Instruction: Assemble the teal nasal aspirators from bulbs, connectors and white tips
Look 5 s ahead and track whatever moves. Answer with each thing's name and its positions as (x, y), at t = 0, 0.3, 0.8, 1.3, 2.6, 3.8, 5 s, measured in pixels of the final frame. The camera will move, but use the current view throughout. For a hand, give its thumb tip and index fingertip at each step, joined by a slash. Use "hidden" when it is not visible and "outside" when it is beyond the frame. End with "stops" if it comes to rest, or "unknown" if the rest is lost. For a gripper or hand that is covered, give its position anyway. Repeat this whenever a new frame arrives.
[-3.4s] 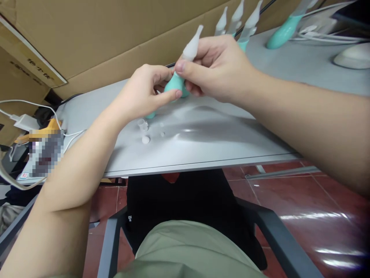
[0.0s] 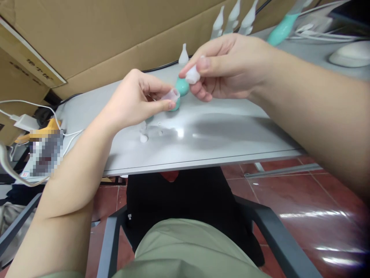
clear connector: (171, 97) (164, 89) (166, 88) (164, 82) (170, 91) (174, 111) hidden
white tip: (193, 75) (181, 125) (180, 131) stops
small clear valve cap: hidden hidden (173, 86) (170, 78) (179, 89) (188, 113) hidden
left hand: (183, 103)/(169, 100) (179, 104)/(164, 94) (183, 99)/(163, 94) (183, 92)/(169, 89) (188, 105)/(171, 99) (173, 118)/(175, 115) (173, 125)/(176, 134)
right hand: (179, 73)/(182, 80) (177, 131)/(177, 128) (164, 95)/(180, 94) (156, 80)/(176, 81) (169, 91)/(184, 92) (195, 112)/(193, 114) (190, 102)/(186, 105)

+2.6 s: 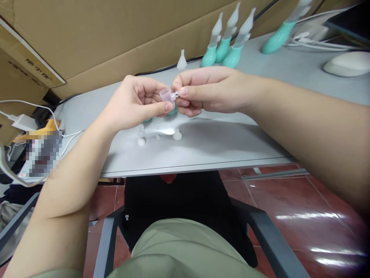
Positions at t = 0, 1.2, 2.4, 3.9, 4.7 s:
clear connector: (166, 97) (171, 116) hidden (170, 121) (170, 121)
white tip: (177, 135) (177, 135) (177, 136) (170, 93) (168, 86)
small clear valve cap: (176, 95) (185, 117) hidden (182, 124) (182, 124)
left hand: (184, 111)/(169, 103) (170, 122)/(172, 119) (170, 128)/(174, 138) (177, 100)/(171, 96) (173, 91)/(171, 87)
right hand: (166, 97)/(181, 98) (192, 116)/(190, 118) (188, 106)/(184, 109) (163, 106)/(175, 91) (163, 95)/(171, 86)

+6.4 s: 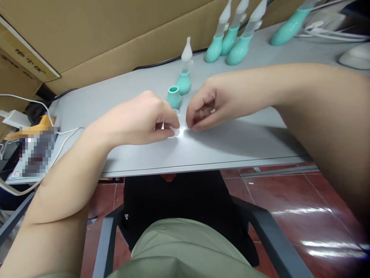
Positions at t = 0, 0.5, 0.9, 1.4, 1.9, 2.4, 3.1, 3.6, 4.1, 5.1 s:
teal bulb: (183, 83) (183, 83) (183, 83) (183, 84) (192, 61) (165, 77) (168, 85) (170, 74) (201, 74) (200, 97)
clear connector: (186, 66) (186, 66) (186, 66) (186, 66) (214, 19) (189, 57) (189, 71) (202, 83) (222, 67) (191, 88)
white tip: (187, 50) (187, 50) (187, 50) (187, 51) (228, 1) (216, 35) (210, 45) (218, 43) (241, 25) (209, 54)
left hand: (169, 128)/(174, 136) (166, 128)/(170, 136) (177, 123)/(184, 124) (201, 122)/(205, 97) (170, 68)/(171, 60) (180, 79)/(175, 86) (186, 89)/(178, 93) (173, 82)/(185, 50) (185, 90)/(179, 44) (203, 98)/(186, 69)
right hand: (190, 129)/(192, 128) (190, 130)/(188, 132) (199, 64)/(211, 71) (185, 77)/(185, 70) (199, 34)/(210, 36) (153, 45)/(168, 53) (179, 68)/(187, 71) (184, 72)/(182, 63) (211, 58)/(207, 58) (177, 72)/(189, 75)

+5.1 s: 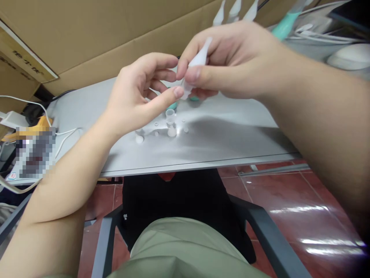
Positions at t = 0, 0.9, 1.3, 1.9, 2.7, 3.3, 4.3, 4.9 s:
clear connector: (186, 88) (179, 88) (179, 90) (172, 75) (170, 70) (169, 72) (172, 78) (169, 73)
white tip: (200, 56) (194, 76) (204, 71) (205, 126) stops
small clear valve cap: hidden hidden hidden (179, 76) (178, 67) (177, 68) (179, 73) (177, 68)
left hand: (196, 98)/(180, 70) (196, 100)/(173, 103) (190, 96)/(171, 99) (180, 95)/(176, 74) (182, 84)/(172, 70) (171, 81)/(172, 74) (175, 82)/(176, 78) (166, 82)/(172, 73)
right hand: (171, 73)/(183, 76) (174, 100)/(189, 82) (200, 81)/(203, 74) (207, 132)/(197, 129) (160, 76)/(183, 70) (169, 79)/(180, 74) (168, 79)/(183, 81) (172, 76)/(180, 69)

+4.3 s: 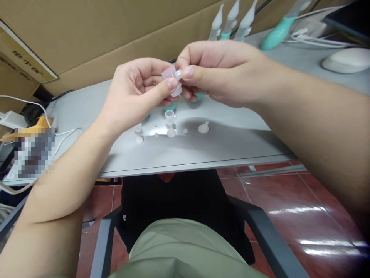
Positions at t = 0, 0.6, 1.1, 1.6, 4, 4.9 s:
clear connector: (172, 80) (168, 75) (168, 75) (174, 79) (186, 87) (205, 109)
small clear valve cap: (179, 74) (177, 69) (177, 69) (183, 75) (216, 112) (216, 112)
left hand: (175, 84)/(176, 79) (166, 83)/(172, 74) (175, 84)/(172, 74) (184, 90)/(175, 78) (201, 91)/(184, 81) (187, 88)/(178, 85)
right hand: (168, 80)/(182, 82) (172, 77)/(179, 70) (165, 73)/(182, 74) (176, 79)/(186, 76) (188, 90)/(187, 80) (211, 116)/(201, 101)

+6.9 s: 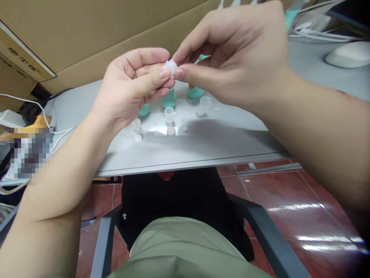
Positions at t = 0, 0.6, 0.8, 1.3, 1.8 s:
right hand: (172, 69)/(171, 69) (169, 72)/(173, 70) (170, 80)/(173, 73) (167, 70)/(165, 66) (162, 80)/(174, 67)

